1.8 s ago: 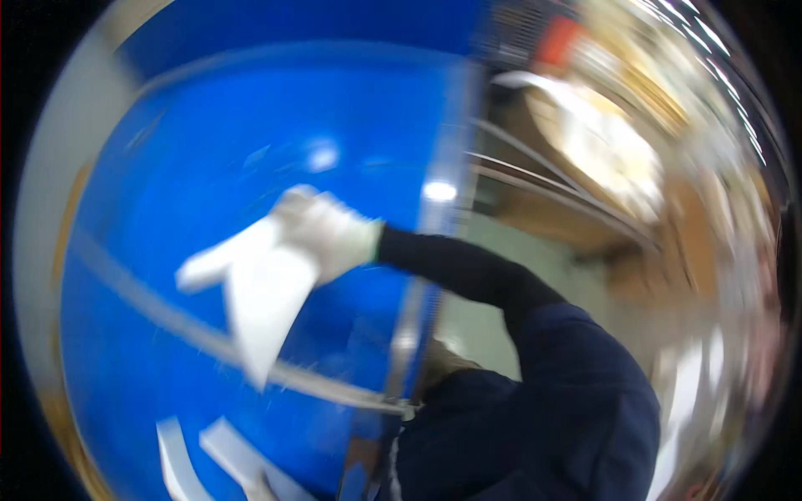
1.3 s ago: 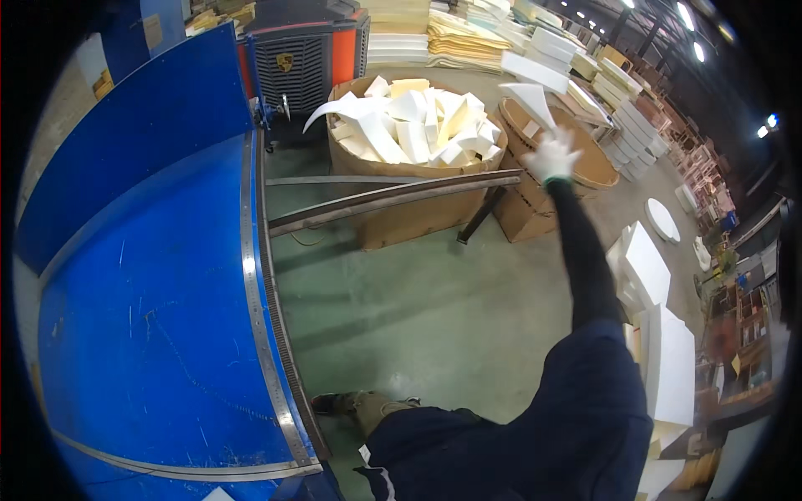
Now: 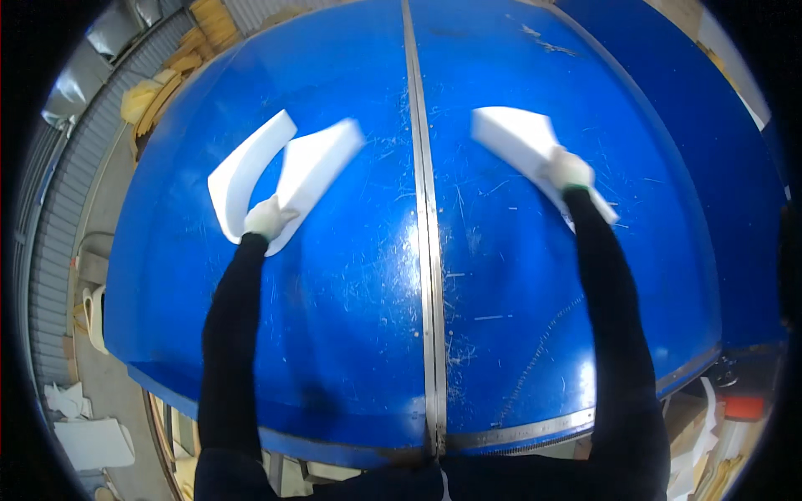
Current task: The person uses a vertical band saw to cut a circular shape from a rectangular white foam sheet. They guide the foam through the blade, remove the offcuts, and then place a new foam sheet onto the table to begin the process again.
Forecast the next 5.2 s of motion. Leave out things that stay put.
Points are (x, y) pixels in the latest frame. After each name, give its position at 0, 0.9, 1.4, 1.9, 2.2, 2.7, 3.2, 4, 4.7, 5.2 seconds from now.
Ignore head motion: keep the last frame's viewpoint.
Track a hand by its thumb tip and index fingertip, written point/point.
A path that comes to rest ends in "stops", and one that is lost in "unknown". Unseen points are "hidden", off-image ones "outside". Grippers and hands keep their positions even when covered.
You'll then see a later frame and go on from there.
curved foam offcut strip with yellowed corner: (257, 188) (281, 268) (339, 297) (409, 223) (309, 172) (357, 247) (608, 292) hidden hidden hidden
white foam corner offcut: (526, 144) (675, 337) (675, 337) (675, 337) (675, 337) (667, 319) (631, 469) outside hidden hidden
white foam wedge offcut: hidden (509, 238) (631, 261) (631, 261) (631, 261) (631, 261) (628, 247) (712, 463) hidden hidden
foam corner offcut with yellow edge: hidden hidden (496, 241) (558, 230) (520, 122) (697, 337) outside outside hidden hidden
left hand: (303, 212)/(287, 202) (340, 238)/(315, 229) (432, 298)/(413, 248) (349, 216)/(336, 200) (295, 197)/(296, 199) (337, 324)/(352, 305) (601, 256)/(633, 233) (731, 443)/(734, 437) outside outside
right hand: (553, 174)/(564, 164) (475, 209)/(493, 187) (525, 317)/(535, 235) (478, 214)/(486, 205) (503, 145)/(521, 143) (664, 363)/(687, 346) outside outside unknown

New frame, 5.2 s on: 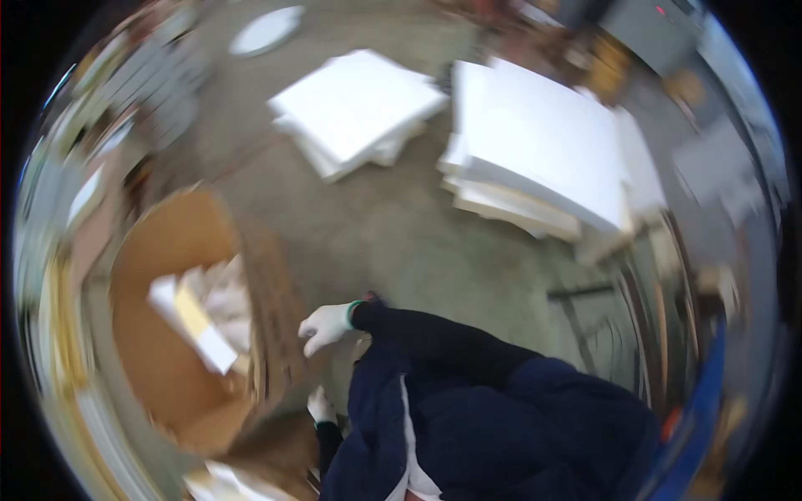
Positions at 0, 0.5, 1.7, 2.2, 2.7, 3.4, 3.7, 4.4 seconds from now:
white foam sheet with drawn circle: (543, 138) (543, 138) (379, 76) hidden outside outside outside outside
left hand: (327, 392)/(322, 385) (295, 255)/(298, 262) (568, 418)/(564, 418) outside outside outside stops
right hand: (309, 353)/(305, 335) (596, 244)/(585, 256) (491, 232)/(467, 224) outside outside outside outside outside

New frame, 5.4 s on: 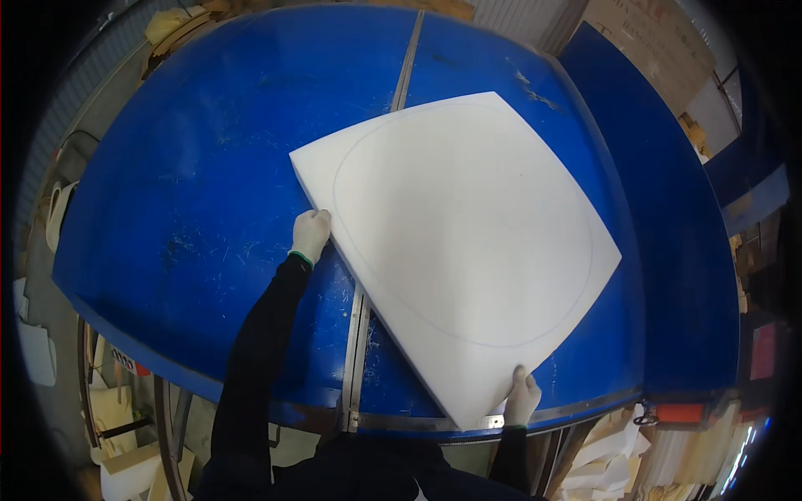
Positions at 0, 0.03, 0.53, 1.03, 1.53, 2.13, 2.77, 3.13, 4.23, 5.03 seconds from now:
white foam sheet with drawn circle: (461, 232) (460, 233) (452, 224) (451, 223) (450, 222) (462, 210) (472, 188) (480, 177) (473, 161) (484, 167)
left hand: (324, 214)/(329, 226) (322, 213)/(326, 225) (310, 190)/(315, 203) (308, 187)/(312, 201) (306, 186)/(309, 199) (323, 195)/(327, 207) (362, 207)/(364, 221) (391, 209)/(390, 222) (425, 212)/(381, 218) (421, 207)/(372, 201)
right hand: (523, 366)/(514, 370) (521, 367)/(511, 373) (501, 365)/(493, 366) (499, 367)/(493, 369) (500, 366)/(495, 367) (534, 345)/(527, 350) (577, 298)/(570, 309) (593, 272)/(588, 278) (601, 234)/(603, 244) (601, 242)/(602, 248)

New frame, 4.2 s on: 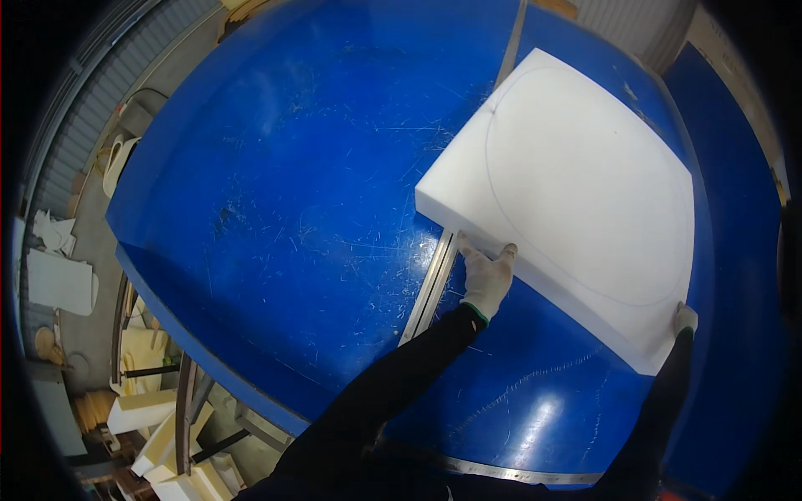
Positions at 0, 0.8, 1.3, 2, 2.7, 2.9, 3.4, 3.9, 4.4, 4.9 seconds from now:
white foam sheet with drawn circle: (579, 194) (590, 206) (593, 212) (600, 226) (596, 236) (602, 242) (596, 240) (598, 243) (598, 253) (598, 264)
left hand: (517, 248)/(468, 240) (514, 242)/(463, 221) (503, 232)/(461, 211) (504, 213)/(468, 196) (489, 185)/(459, 177) (492, 189)/(463, 179) (526, 262)/(490, 226) (527, 258)/(493, 223) (516, 248)/(487, 212) (505, 232)/(476, 212)
right hand: (686, 305)/(685, 316) (684, 316)/(683, 321) (679, 334)/(675, 341) (666, 367)/(656, 377) (638, 390)/(624, 407) (636, 391)/(621, 409) (661, 354)/(650, 362) (657, 364)/(648, 372) (644, 377)/(636, 378) (623, 393)/(613, 397)

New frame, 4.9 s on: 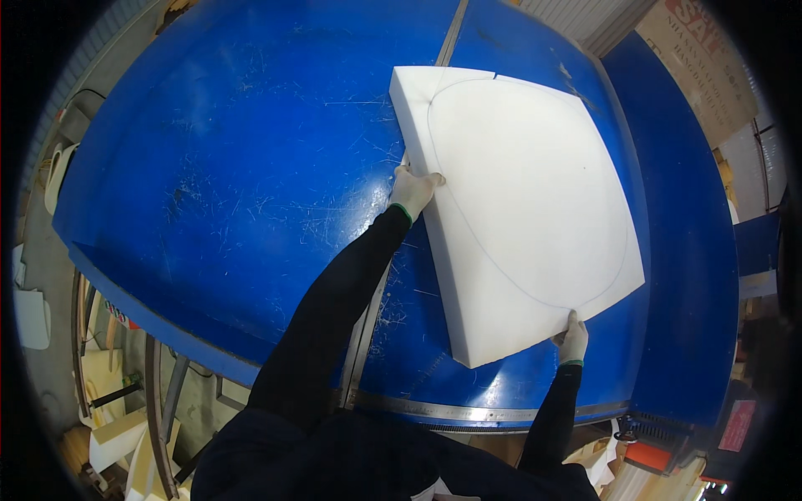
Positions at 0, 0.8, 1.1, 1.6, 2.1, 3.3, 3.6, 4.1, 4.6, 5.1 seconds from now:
white foam sheet with drawn circle: (526, 198) (522, 206) (518, 206) (511, 213) (510, 218) (513, 207) (514, 203) (513, 196) stops
left hand: (440, 179)/(410, 168) (430, 164)/(397, 162) (422, 154)/(390, 154) (416, 140)/(386, 144) (399, 213)/(376, 203) (402, 196)/(385, 193) (404, 189)/(387, 185) (404, 174)/(388, 172) (434, 248)/(416, 227) (415, 270)/(415, 279)
right hand: (574, 311)/(565, 317) (549, 330)/(537, 337) (532, 333)/(520, 339) (498, 340)/(485, 346) (564, 350)/(542, 352) (560, 334)/(550, 335) (559, 329)/(549, 330) (555, 323)/(546, 322) (599, 335)/(599, 345) (608, 319)/(606, 327)

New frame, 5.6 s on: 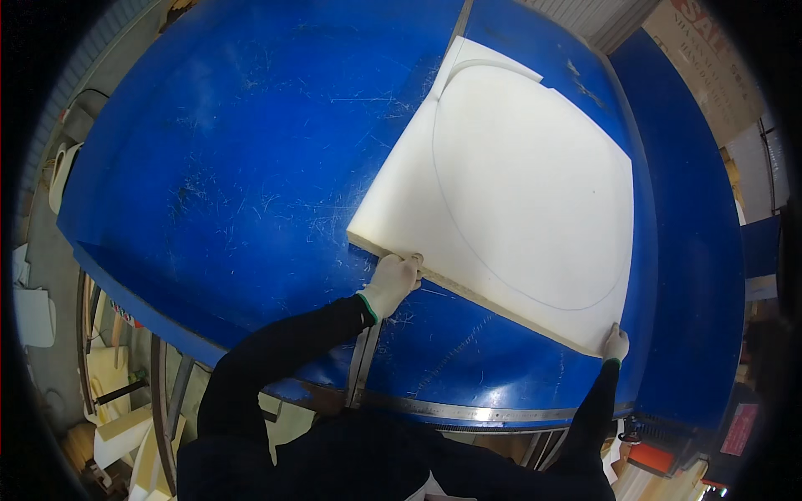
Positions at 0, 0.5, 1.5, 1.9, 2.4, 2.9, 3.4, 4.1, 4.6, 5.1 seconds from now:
left hand: (419, 254)/(422, 269) (409, 239)/(413, 247) (395, 208)/(398, 218) (392, 190)/(398, 202) (390, 171)/(395, 184) (388, 154)/(392, 168) (386, 136)/(389, 148) (387, 120)/(389, 132) (387, 118)/(384, 133) (444, 199)/(408, 172)
right hand: (616, 321)/(613, 329) (610, 328)/(606, 335) (599, 335)/(593, 343) (594, 336)/(587, 343) (588, 337)/(581, 346) (578, 339)/(571, 349) (567, 343)/(558, 354) (553, 345)/(545, 355) (558, 340)/(547, 354) (602, 277)/(593, 288)

